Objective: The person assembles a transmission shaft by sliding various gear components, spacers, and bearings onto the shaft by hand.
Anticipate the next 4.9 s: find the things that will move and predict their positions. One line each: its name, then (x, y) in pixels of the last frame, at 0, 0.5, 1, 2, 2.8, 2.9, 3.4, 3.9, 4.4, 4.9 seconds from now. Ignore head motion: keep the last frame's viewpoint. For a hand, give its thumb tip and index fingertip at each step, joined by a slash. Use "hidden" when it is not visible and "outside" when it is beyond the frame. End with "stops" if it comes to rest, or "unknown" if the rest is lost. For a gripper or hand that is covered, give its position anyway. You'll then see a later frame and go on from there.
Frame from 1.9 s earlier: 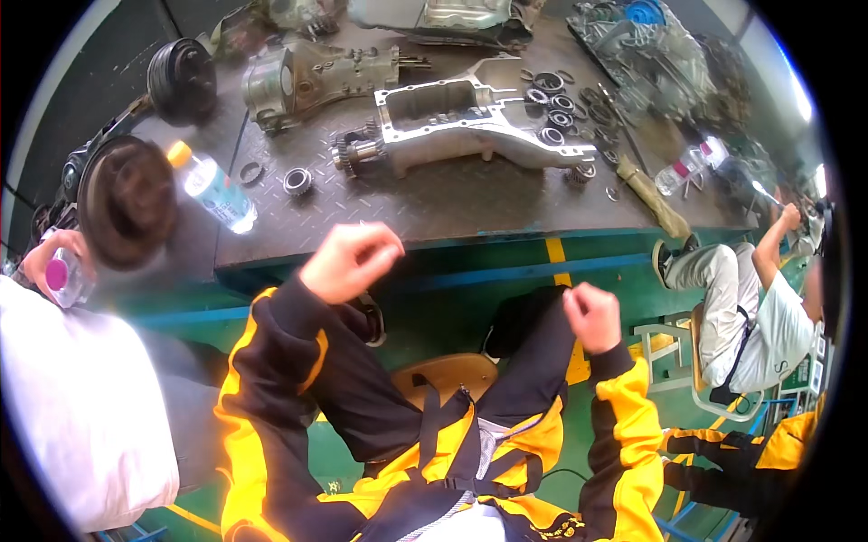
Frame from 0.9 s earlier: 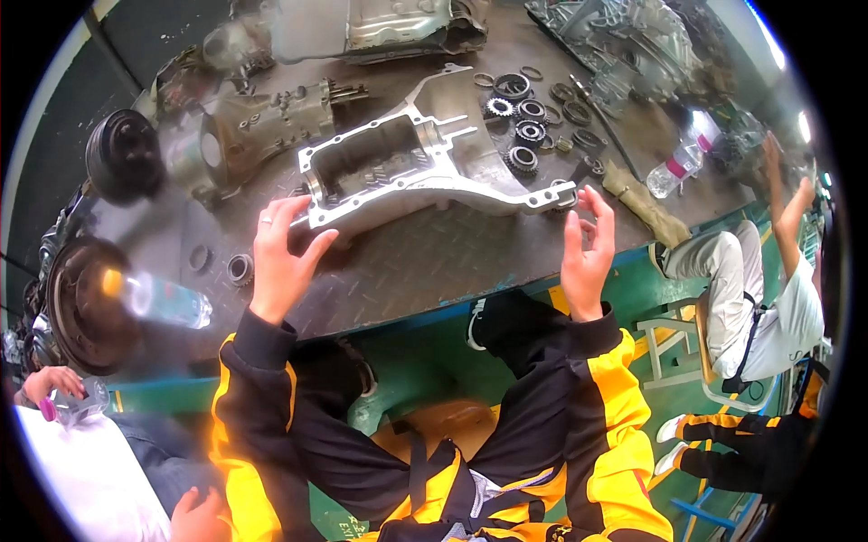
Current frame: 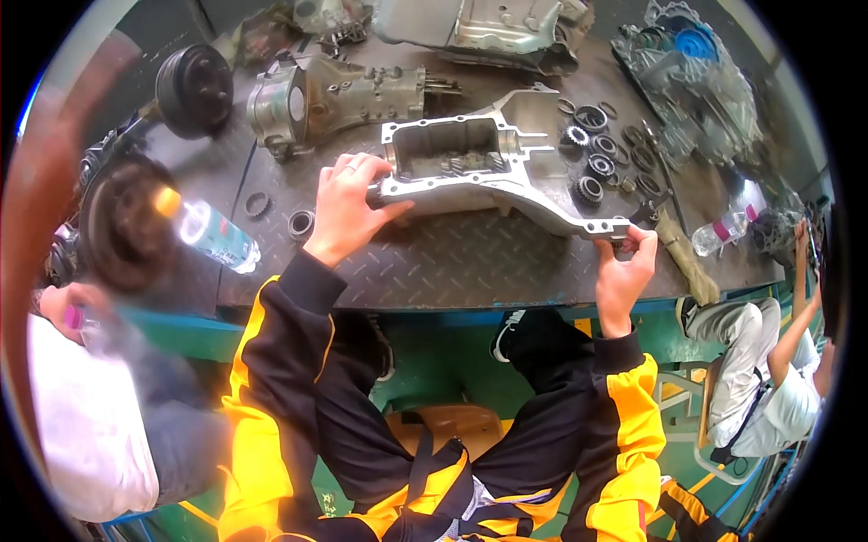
open aluminium transmission housing: (486, 163) (428, 150) (403, 123) stops
short input shaft with helical gear head: (635, 224) (635, 224) (635, 224) (622, 232) (493, 297) (492, 296) (468, 310) (436, 243) (448, 231) (434, 231)
left hand: (403, 203)/(389, 173) (342, 192)/(331, 164) (315, 168)/(296, 130) (450, 278)/(464, 267) (497, 296)/(508, 256) (498, 297)/(509, 261) (489, 302)/(493, 275) (449, 253)/(459, 239) (454, 246)/(464, 237) (441, 248)/(449, 240)
right hand: (598, 236)/(625, 234) (537, 220)/(571, 217) (522, 197)/(532, 181) (647, 210)/(644, 226) (545, 249)/(516, 252) (542, 251)/(514, 253) (501, 252)/(473, 274) (525, 264)/(507, 280) (505, 275)/(493, 282) (495, 280)/(487, 287)

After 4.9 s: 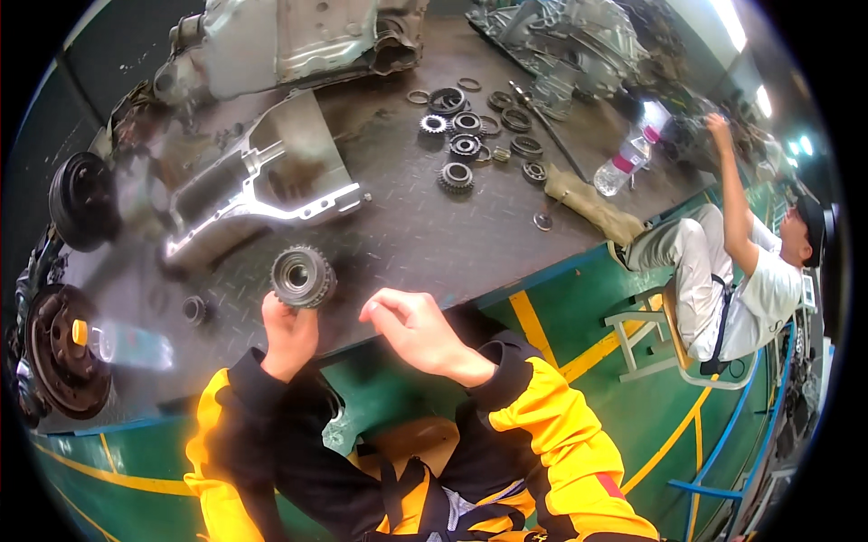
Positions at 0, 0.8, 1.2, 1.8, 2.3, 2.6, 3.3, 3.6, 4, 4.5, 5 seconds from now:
short input shaft with helical gear head: (301, 278) (338, 271) (336, 281) (315, 287) (305, 278) (303, 261) (293, 263) stops
long splined main shaft: (542, 119) (542, 119) (542, 119) (542, 119) (541, 120) (556, 125) (365, 205) (273, 304) (325, 297) (358, 318) (342, 330)
left hand: (314, 291)/(320, 281) (310, 295)/(317, 281) (309, 296)/(317, 279) (301, 302)/(296, 285) (283, 295)/(282, 277) (286, 282)/(280, 270) (356, 321)/(353, 254) (289, 369)/(322, 294) (344, 336)/(360, 329) (366, 355)/(376, 357) (359, 359)/(371, 369)
right hand: (370, 308)/(368, 315) (375, 325)/(375, 325) (371, 334)/(373, 331) (580, 159)/(586, 148) (569, 156)/(580, 155) (575, 156)/(583, 173) (435, 328)/(440, 335) (391, 374)/(398, 367) (384, 383)/(378, 369) (508, 172)/(509, 164) (507, 165)/(514, 144)

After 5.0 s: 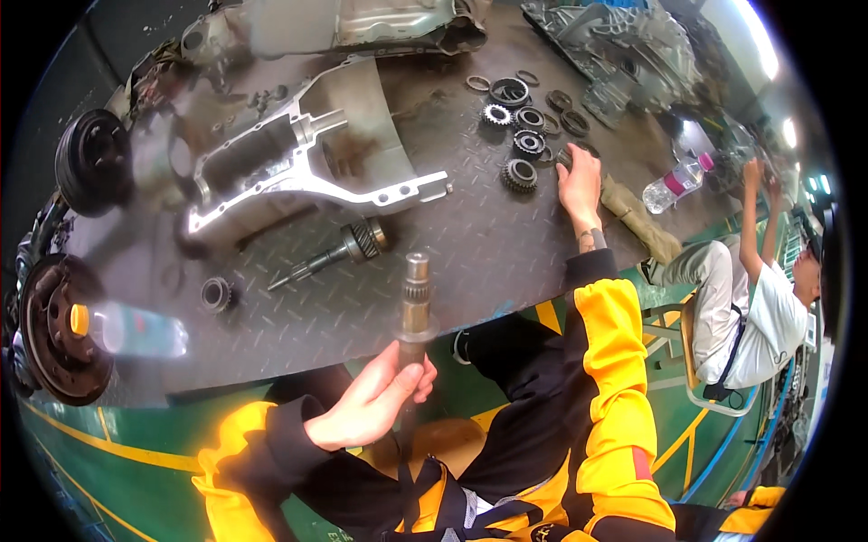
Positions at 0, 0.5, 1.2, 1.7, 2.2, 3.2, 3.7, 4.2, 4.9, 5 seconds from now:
long splined main shaft: (414, 339) (419, 332) (406, 337) (412, 337) (412, 337) (415, 337) (425, 338) (414, 351) (429, 358) (426, 357)
small cylindrical bearing sleeve: (564, 157) (569, 177) (540, 215) (541, 218) (538, 216) (563, 198) (583, 201) hidden hidden hidden
helical gear with bright teeth: (496, 117) (496, 117) (496, 117) (496, 117) (496, 117) (496, 117) (496, 117) (492, 115) (478, 181) (471, 228)
left hand: (422, 367)/(427, 376) (428, 361)/(436, 365) (418, 364)/(424, 367) (421, 366)/(426, 369) (423, 362)/(427, 366) (425, 361)/(431, 369) (432, 365)/(437, 370) (424, 378)/(427, 383) (435, 390)/(439, 389) (435, 389)/(440, 387)
right hand: (561, 166)/(569, 145) (563, 179)/(575, 166) (535, 228)/(547, 190) (539, 224)/(546, 214) (541, 217)/(543, 212) (557, 197)/(569, 181) (570, 199)/(585, 184) (499, 140)/(504, 120) (484, 184)/(491, 185) (480, 214)/(482, 217)

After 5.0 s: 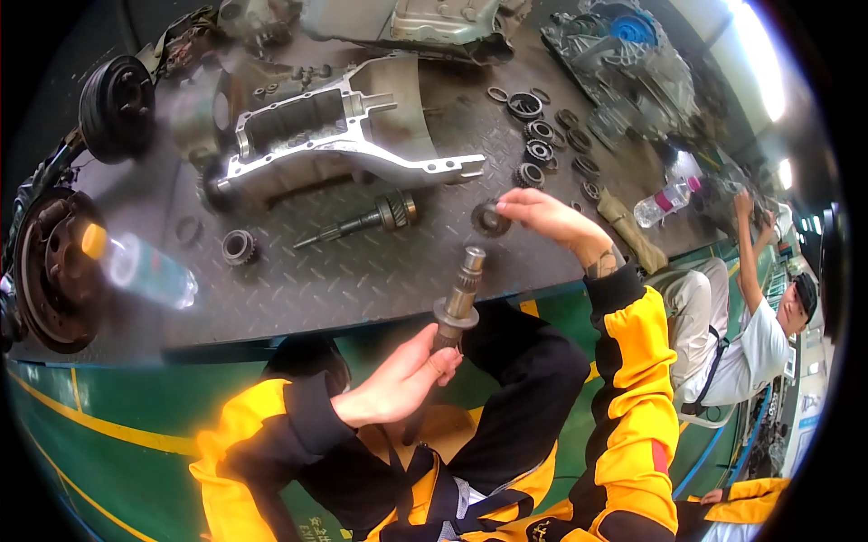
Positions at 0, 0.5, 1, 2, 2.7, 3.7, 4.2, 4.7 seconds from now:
long splined main shaft: (453, 318) (452, 323) (456, 322) (460, 329) (460, 331) (463, 306) (443, 322) (470, 285)
helical gear with bright teeth: (491, 218) (498, 244) (529, 234) (469, 315) (470, 323) (470, 276) (453, 298) (479, 249)
dark splined synchronizer hub: (538, 152) (538, 152) (538, 152) (538, 152) (538, 152) (541, 153) (497, 156) (486, 158)
left hand: (456, 353)/(458, 354) (455, 352)/(454, 356) (451, 351)/(455, 352) (459, 350)/(467, 352) (460, 355)/(471, 336) (472, 328)/(473, 334) (451, 345)/(458, 350) (478, 305)/(477, 315)
right hand: (500, 206)/(499, 212) (496, 258)/(510, 227) (523, 255)/(517, 236) (492, 299)/(468, 272) (500, 326)/(483, 285) (537, 161)/(560, 156) (491, 163)/(511, 157) (551, 184)/(554, 180)

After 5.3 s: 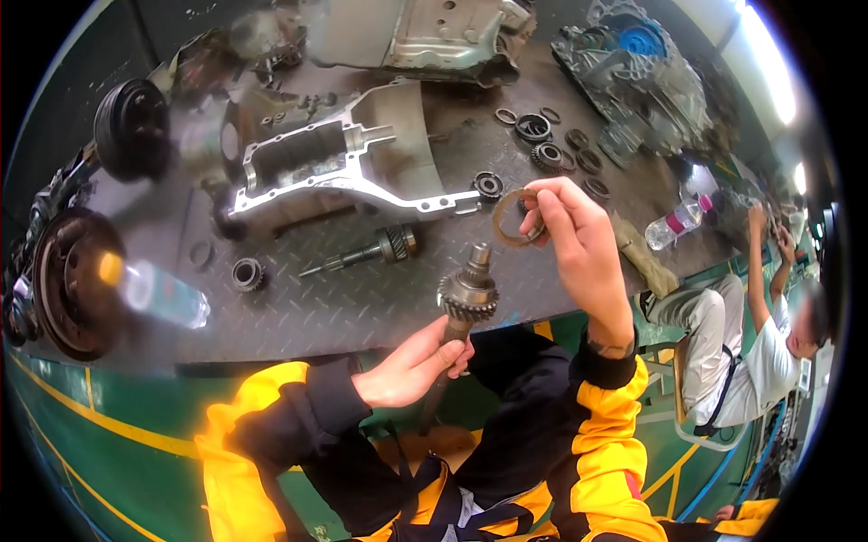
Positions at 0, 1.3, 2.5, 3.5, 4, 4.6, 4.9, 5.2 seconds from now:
long splined main shaft: (457, 325) (460, 324) (450, 339) (456, 329) (442, 345) (341, 383) (338, 383) (380, 364)
helical gear with bright teeth: (467, 297) (459, 314) (456, 317) (460, 299) (445, 314) (347, 387) (344, 387) (382, 367)
brass synchronizer ring: (519, 218) (453, 307) (458, 307) (460, 289) (447, 301) (347, 379) (343, 380) (384, 355)
left hand: (465, 345)/(468, 350) (453, 352)/(461, 336) (454, 357)/(456, 360) (463, 345)/(469, 352) (449, 366)/(454, 374) (368, 409)/(374, 401) (365, 407)/(369, 398) (393, 402)/(407, 390)
right hand: (545, 197)/(530, 196) (462, 340)/(452, 277) (535, 262)/(483, 233) (486, 281)/(473, 277) (515, 182)/(517, 161) (459, 112)/(468, 95) (467, 128)/(476, 112) (500, 175)/(501, 161)

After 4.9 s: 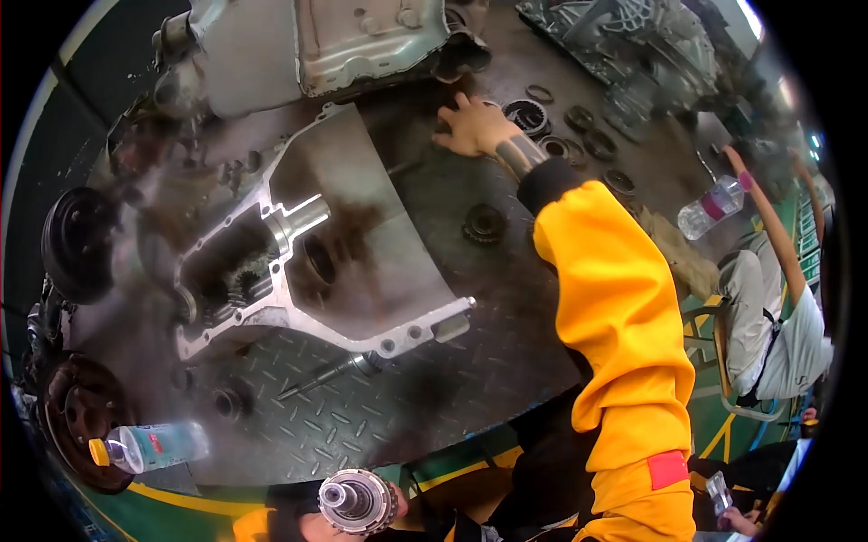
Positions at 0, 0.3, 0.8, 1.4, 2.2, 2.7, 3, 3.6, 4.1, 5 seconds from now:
long splined main shaft: (350, 501) (387, 483) (412, 482) (421, 496) (428, 459) (429, 442) (411, 452) (422, 450) (438, 448) (433, 449)
helical gear with bright teeth: (357, 504) (390, 486) (415, 482) (418, 474) (426, 429) (425, 412) (404, 424) (422, 443) (440, 445) (436, 442)
dark splined synchronizer hub: (483, 224) (483, 224) (483, 224) (483, 224) (485, 247) (476, 265) (495, 301) (526, 340) (481, 455) (499, 400)
brass synchronizer ring: (354, 497) (388, 477) (413, 472) (415, 462) (424, 416) (422, 398) (400, 411) (425, 433) (445, 436) (437, 431)
large dark synchronizer sleeve ring: (523, 117) (523, 117) (524, 119) (552, 158) (610, 258) stops
tall dark steel gear: hidden (490, 150) (512, 203) stops
left hand: (383, 518)/(385, 512) (410, 516)/(422, 506) (436, 514)/(443, 505) (437, 519)/(444, 516) (434, 486)/(452, 477) (437, 464)/(456, 455) (421, 474)/(440, 469) (434, 479)/(442, 474) (443, 482)/(459, 447) (443, 479)/(446, 470)
right hand: (436, 136)/(443, 112) (490, 194)/(487, 171) (523, 152)/(519, 125) (590, 197)/(590, 190) (477, 264)/(476, 226) (474, 276)/(476, 234) (498, 320)/(491, 265) (517, 363)/(521, 292) (501, 474)/(474, 380) (580, 376)/(458, 342)

